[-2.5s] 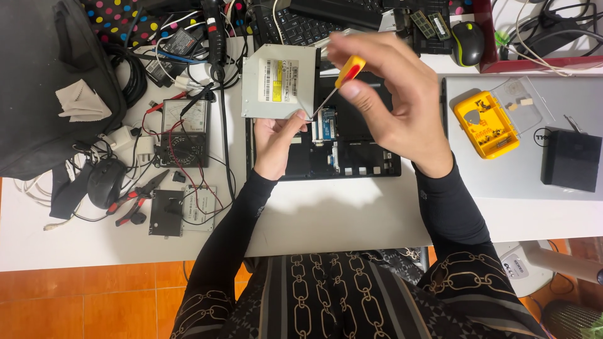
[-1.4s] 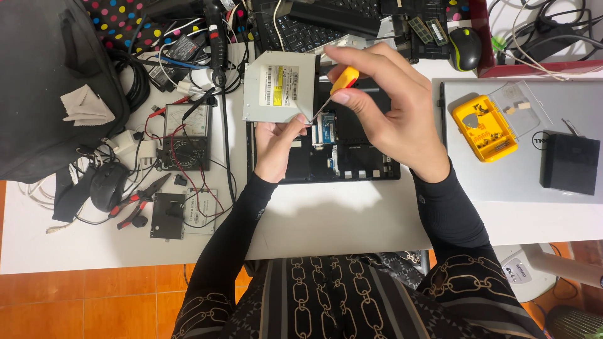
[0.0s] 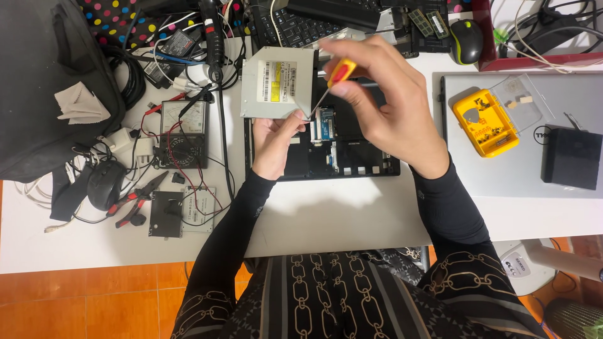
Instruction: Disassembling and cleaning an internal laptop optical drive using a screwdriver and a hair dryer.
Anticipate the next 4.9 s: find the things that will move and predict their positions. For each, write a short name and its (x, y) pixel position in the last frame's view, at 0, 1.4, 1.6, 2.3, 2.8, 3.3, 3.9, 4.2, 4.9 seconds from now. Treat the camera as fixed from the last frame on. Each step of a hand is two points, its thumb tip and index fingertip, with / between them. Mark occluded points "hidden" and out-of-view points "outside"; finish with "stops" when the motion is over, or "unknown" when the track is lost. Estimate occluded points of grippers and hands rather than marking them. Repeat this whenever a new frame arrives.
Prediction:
silver laptop optical drive: (278, 83) (281, 84) (281, 85) (278, 82) (278, 82) (284, 84) stops
yellow and red screwdriver: (333, 83) (327, 92) (325, 97) (326, 90) stops
left hand: (299, 112)/(297, 101) (301, 115)/(299, 106) (302, 115)/(301, 107) (299, 113)/(297, 102) (301, 118)/(295, 103) (304, 122)/(297, 101) stops
right hand: (325, 92)/(324, 48) (325, 99)/(315, 62) (318, 106)/(311, 69) (321, 96)/(317, 66) (323, 96)/(322, 57) (325, 93)/(324, 54) (326, 89)/(324, 38) (318, 99)/(320, 48) (320, 97)/(325, 55)

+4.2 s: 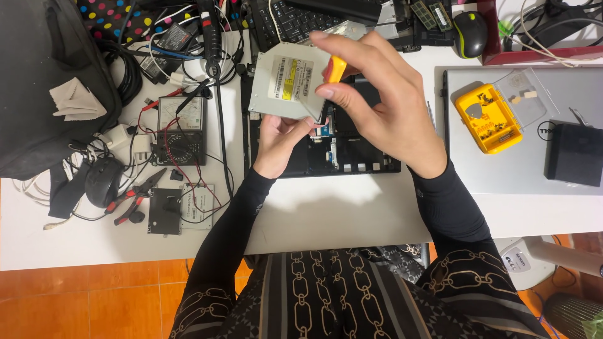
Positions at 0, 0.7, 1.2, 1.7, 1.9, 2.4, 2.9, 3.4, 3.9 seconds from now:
yellow and red screwdriver: (331, 83) (330, 85) (331, 83) (328, 91) (327, 84) (328, 85) (329, 82) (326, 94) (326, 92)
right hand: (318, 94)/(320, 41) (320, 92)/(325, 48) (321, 87)/(317, 48) (319, 94)/(313, 60) (321, 91)/(320, 54) (323, 90)/(320, 45) (323, 89)/(322, 51) (318, 98)/(316, 60) (322, 96)/(312, 60)

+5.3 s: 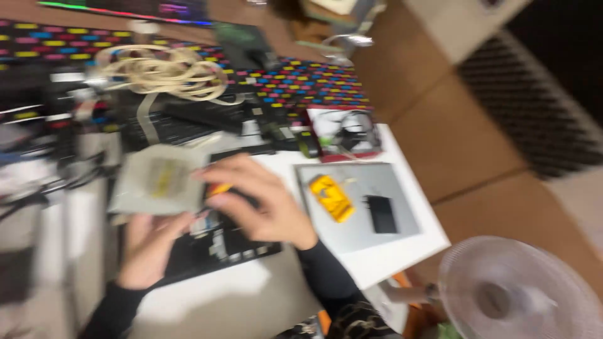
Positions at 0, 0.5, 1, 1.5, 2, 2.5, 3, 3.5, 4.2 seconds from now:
silver laptop optical drive: (162, 179) (164, 169) (176, 166) (169, 168) (170, 168) (169, 169) stops
yellow and red screwdriver: (215, 194) (216, 197) (228, 195) (221, 192) (222, 194) (217, 188) (215, 192) (221, 196) (218, 202)
left hand: (188, 212)/(177, 181) (188, 205)/(183, 179) (196, 201)/(190, 182) (194, 203)/(188, 186) (195, 202)/(189, 186) (195, 203)/(188, 187) stops
right hand: (213, 202)/(201, 177) (215, 205)/(205, 184) (227, 204)/(209, 178) (217, 200)/(208, 174) (220, 198)/(212, 175) (218, 192)/(205, 161) (211, 197)/(206, 167) (216, 203)/(209, 174) (211, 207)/(204, 181)

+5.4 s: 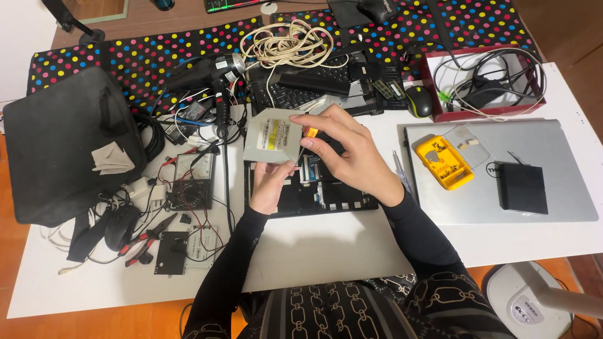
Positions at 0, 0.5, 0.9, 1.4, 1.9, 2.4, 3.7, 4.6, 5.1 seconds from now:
yellow and red screwdriver: (307, 139) (307, 135) (305, 137) (306, 130) (308, 129) (308, 128) (314, 128) (308, 130) (307, 130)
right hand: (304, 145)/(296, 119) (301, 139)/(294, 111) (302, 139)/(296, 116) (303, 129)/(300, 103) (306, 126)/(302, 98) (306, 123)/(303, 98) (314, 122)/(311, 98) (305, 128)/(302, 103) (303, 129)/(298, 101)

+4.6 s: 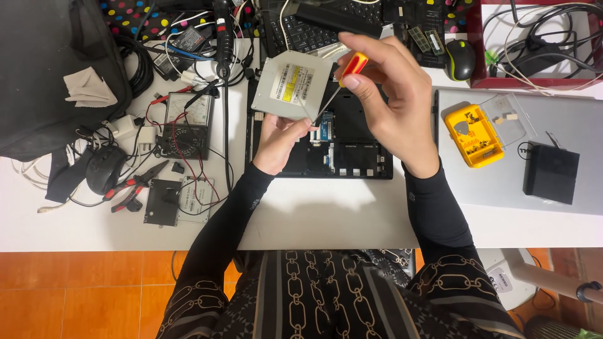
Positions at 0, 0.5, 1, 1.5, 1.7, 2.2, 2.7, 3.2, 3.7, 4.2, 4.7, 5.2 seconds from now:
silver laptop optical drive: (292, 85) (293, 85) (294, 86) (293, 87) (282, 81) (292, 82) (301, 85) (303, 86) (308, 89) stops
yellow and red screwdriver: (344, 81) (343, 81) (349, 78) (355, 75) (382, 63) (383, 137) (382, 138) (383, 144) stops
left hand: (306, 121)/(300, 102) (309, 122)/(302, 101) (307, 122)/(301, 102) (306, 122)/(300, 103) (304, 117)/(299, 102) (317, 120)/(314, 104) (324, 124)/(323, 112) stops
right hand: (339, 78)/(342, 41) (338, 80)/(338, 37) (350, 70)/(351, 38) (359, 65)/(361, 32) (361, 64)/(359, 41) (332, 125)/(336, 118) (334, 127)/(338, 122) (333, 127)/(336, 122) (333, 130)/(337, 123) (332, 129)/(335, 124) (334, 132)/(337, 127) (334, 128)/(340, 121)

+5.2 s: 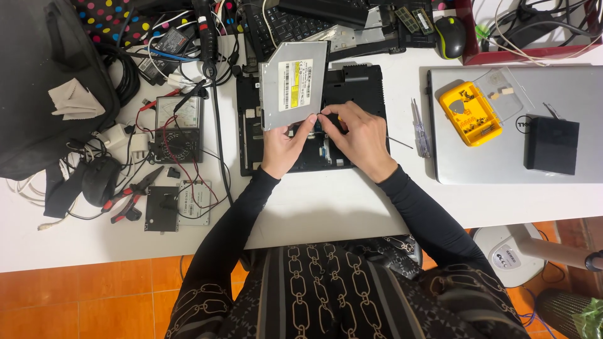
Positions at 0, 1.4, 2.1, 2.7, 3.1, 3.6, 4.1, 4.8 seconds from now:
silver laptop optical drive: (293, 85) (285, 93) (285, 91) (283, 94) (284, 97) (282, 101) (284, 99) (275, 85)
yellow and red screwdriver: (373, 133) (367, 139) (382, 142) (362, 150) (360, 150) (358, 144) (358, 144) (391, 99)
left hand: (313, 120)/(308, 106) (311, 124)/(305, 109) (313, 127)/(303, 108) (313, 129)/(302, 112) (314, 130)/(303, 116) (313, 129)/(302, 115) (315, 129)/(303, 114) (301, 113)/(298, 99)
right hand: (321, 120)/(327, 113) (320, 121)/(324, 115) (392, 86)/(393, 114) (374, 95)/(386, 124) (370, 98)/(385, 124) (367, 98)/(382, 125) (366, 98)/(375, 123) (408, 78)/(397, 69)

